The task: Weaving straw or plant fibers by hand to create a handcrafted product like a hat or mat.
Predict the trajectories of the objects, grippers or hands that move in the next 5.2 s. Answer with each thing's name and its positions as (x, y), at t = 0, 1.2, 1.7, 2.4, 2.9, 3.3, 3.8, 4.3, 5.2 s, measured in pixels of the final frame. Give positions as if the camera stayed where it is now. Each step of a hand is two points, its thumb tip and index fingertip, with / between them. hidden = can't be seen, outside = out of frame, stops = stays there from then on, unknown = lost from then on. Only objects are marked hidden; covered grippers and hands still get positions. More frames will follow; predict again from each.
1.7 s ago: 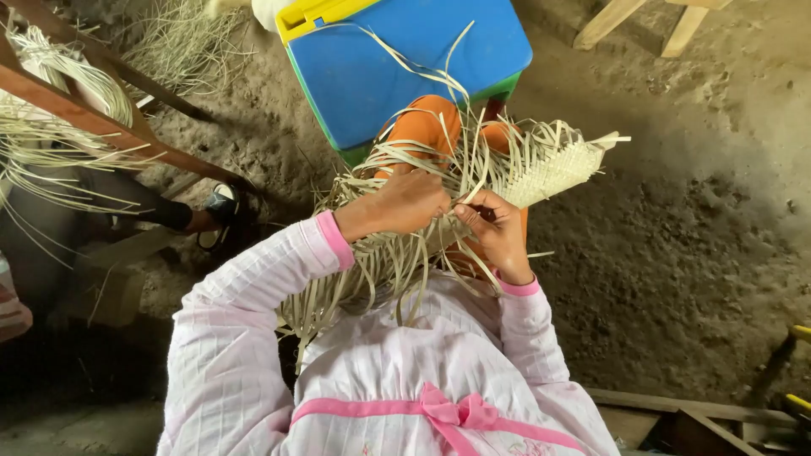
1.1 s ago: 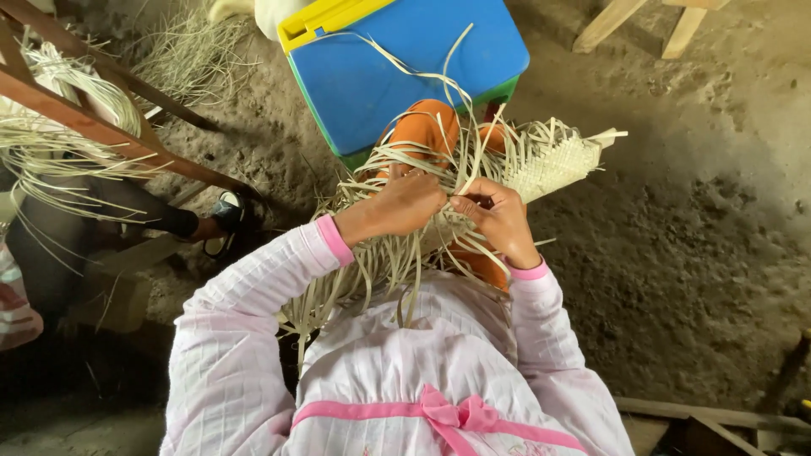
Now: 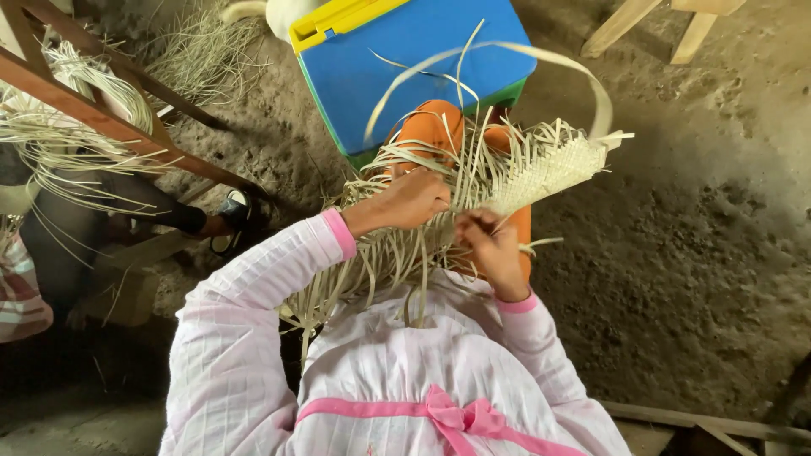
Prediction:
right hand: (463, 221)/(463, 221) (463, 200)/(466, 198) (444, 233)/(450, 226) (453, 229)/(454, 228) (485, 189)/(481, 195) (464, 208)/(467, 209) (458, 228)/(467, 225) (471, 225)/(472, 219) (492, 191)/(495, 188)

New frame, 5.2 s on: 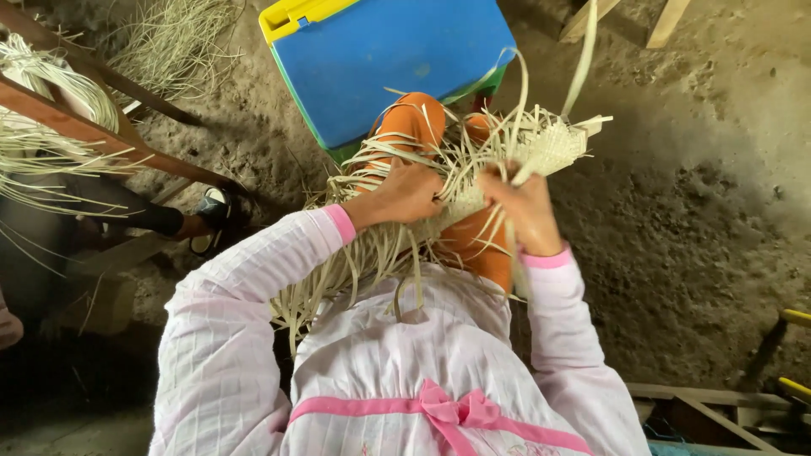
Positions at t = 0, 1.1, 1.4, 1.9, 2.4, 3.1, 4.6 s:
right hand: (475, 185)/(478, 182) (468, 204)/(475, 199) (451, 207)/(453, 221) (477, 180)/(481, 182) (455, 204)/(453, 190) (461, 191)/(458, 187) (459, 223)/(469, 225)

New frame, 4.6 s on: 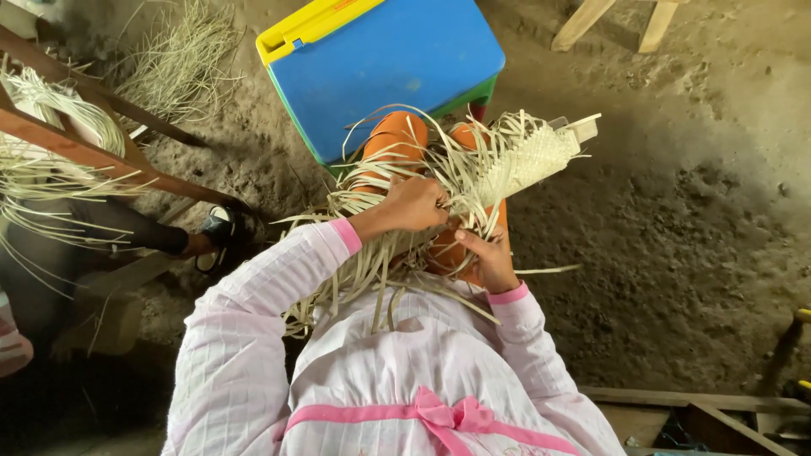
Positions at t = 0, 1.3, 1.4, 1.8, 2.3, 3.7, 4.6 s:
partly woven straw piece with loose strands: (435, 213) (428, 214) (424, 213) (426, 211) (427, 206) (421, 205) (398, 220)
left hand: (443, 211)/(429, 217) (451, 214)/(434, 214) (452, 217)/(433, 215) (441, 203)/(428, 209) (440, 187)/(425, 193) unknown
right hand: (452, 230)/(462, 232) (524, 249)/(487, 201) (569, 262)/(484, 196) (792, 309)/(694, 244) (691, 346)/(704, 335) (452, 224)/(445, 206) (418, 207)/(411, 198)

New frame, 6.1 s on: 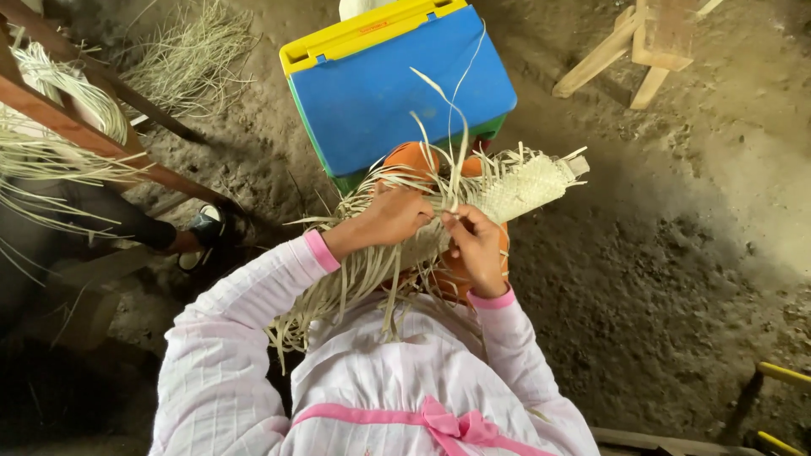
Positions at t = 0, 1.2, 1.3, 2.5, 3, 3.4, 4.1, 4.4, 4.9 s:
left hand: (425, 218)/(420, 229) (432, 223)/(438, 228) (433, 221)/(438, 230) (441, 216)/(446, 205) (444, 225)/(449, 231) (440, 224)/(438, 231) (456, 202)/(460, 202) (479, 192)/(481, 184) (457, 60)/(459, 47)
right hand: (443, 221)/(438, 214) (448, 260)/(462, 262) (456, 262)/(473, 266) (446, 220)/(453, 215) (425, 269)/(433, 262) (417, 284)/(427, 264) (457, 220)/(461, 219) (482, 230)/(466, 227) (650, 340)/(625, 317)

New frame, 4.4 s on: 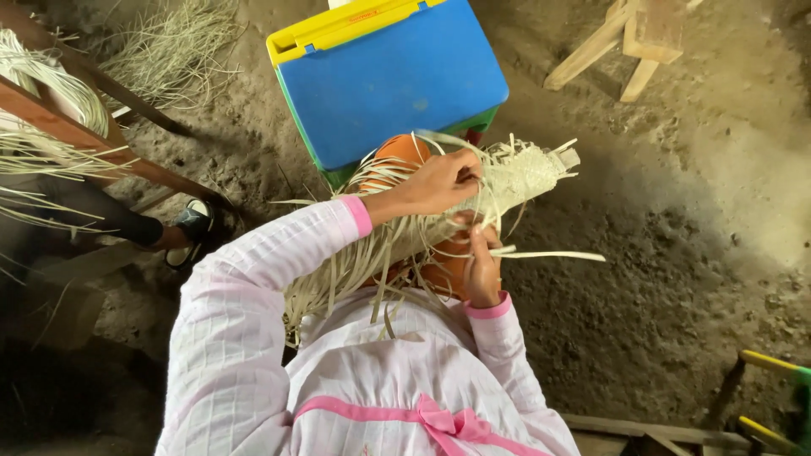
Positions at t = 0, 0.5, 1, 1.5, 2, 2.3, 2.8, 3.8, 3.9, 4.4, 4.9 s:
left hand: (474, 186)/(476, 178) (451, 51)/(453, 37) outside (458, 224)/(460, 226) (409, 240)/(410, 246) (396, 200)/(393, 209) (415, 212)/(403, 225) (408, 217)/(406, 221) (408, 211)/(406, 219) (412, 207)/(407, 217) (419, 204)/(405, 222)
right hand: (476, 224)/(461, 221) (645, 334)/(621, 311) (658, 345)/(643, 359) (591, 276)/(606, 275) (456, 220)/(453, 214) (447, 214)/(443, 208) (422, 222)/(417, 231) (458, 182)/(453, 185) (453, 190)/(453, 191) (432, 202)/(429, 196) (416, 239)/(417, 231)

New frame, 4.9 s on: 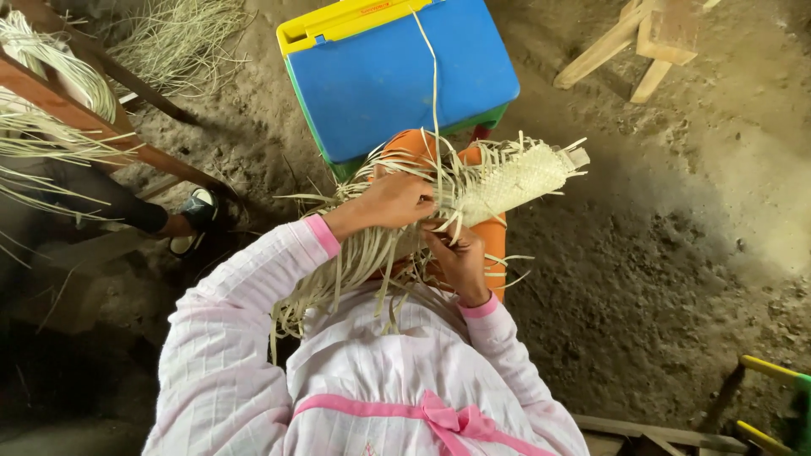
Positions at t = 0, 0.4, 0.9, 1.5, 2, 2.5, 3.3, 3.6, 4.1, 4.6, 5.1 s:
left hand: (429, 199)/(415, 217) (428, 201)/(415, 208) (435, 204)/(418, 215) (429, 215)/(423, 220) (433, 201)/(418, 213) (438, 202)/(422, 214) (442, 211)/(431, 216) (443, 207)/(426, 215) (428, 214)/(423, 216) (434, 206)/(421, 213) (445, 204)/(429, 212)
right hand: (425, 234)/(426, 227) (465, 230)/(466, 217) (437, 221)/(435, 227) (487, 189)/(480, 195) (446, 203)/(443, 201) (441, 233)/(443, 226) (442, 221)/(440, 231) (436, 222)/(439, 230) (489, 201)/(489, 196) (455, 200)/(459, 194) (444, 221)/(448, 213)

